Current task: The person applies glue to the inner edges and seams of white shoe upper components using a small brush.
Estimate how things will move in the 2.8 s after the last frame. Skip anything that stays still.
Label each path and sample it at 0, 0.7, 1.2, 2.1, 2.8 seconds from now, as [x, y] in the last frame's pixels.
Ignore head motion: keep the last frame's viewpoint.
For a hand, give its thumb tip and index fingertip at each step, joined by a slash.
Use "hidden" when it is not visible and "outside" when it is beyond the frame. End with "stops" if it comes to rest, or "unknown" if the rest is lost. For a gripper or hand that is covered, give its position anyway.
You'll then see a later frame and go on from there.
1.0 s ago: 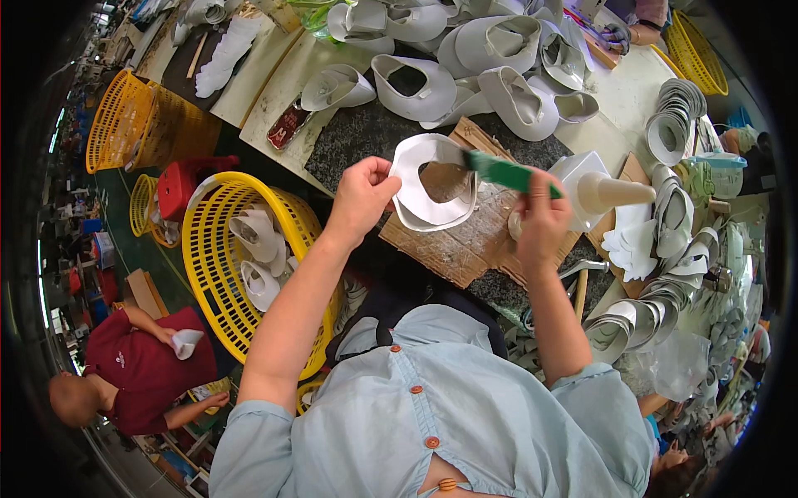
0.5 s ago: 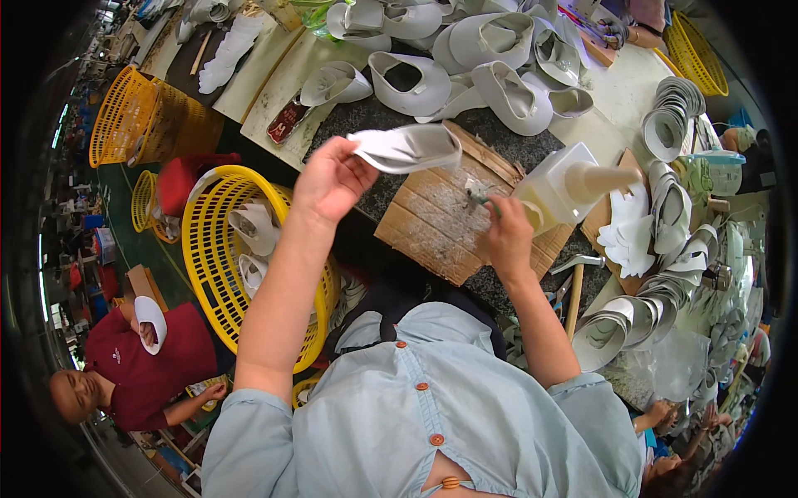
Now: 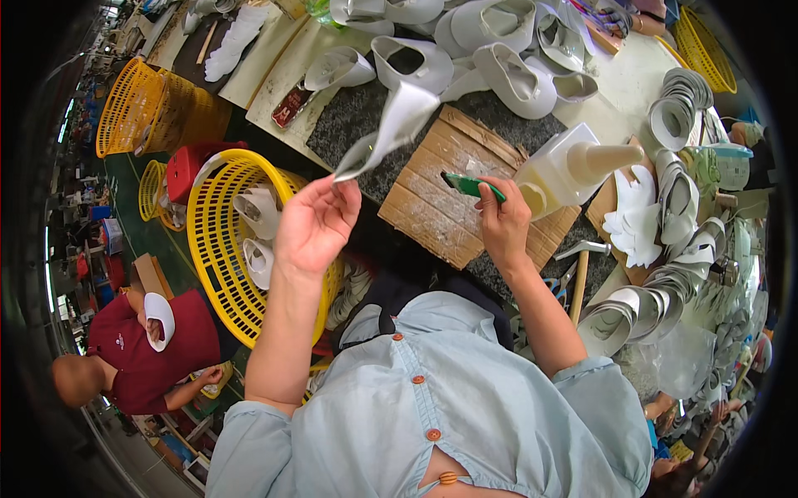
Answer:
white shoe upper: [389, 131] [404, 184] [401, 187] [282, 223] [380, 209]
green glue brush: [473, 187] [418, 213] [445, 210] [464, 184] [403, 201]
left hand: [324, 180]/[343, 175] [361, 205]/[364, 205] [359, 216]/[362, 216] [277, 243]/[275, 240] [365, 211]/[362, 206]
right hand: [483, 186]/[482, 182] [433, 216]/[425, 209] [459, 229]/[451, 219] [475, 179]/[473, 175] [415, 203]/[408, 196]

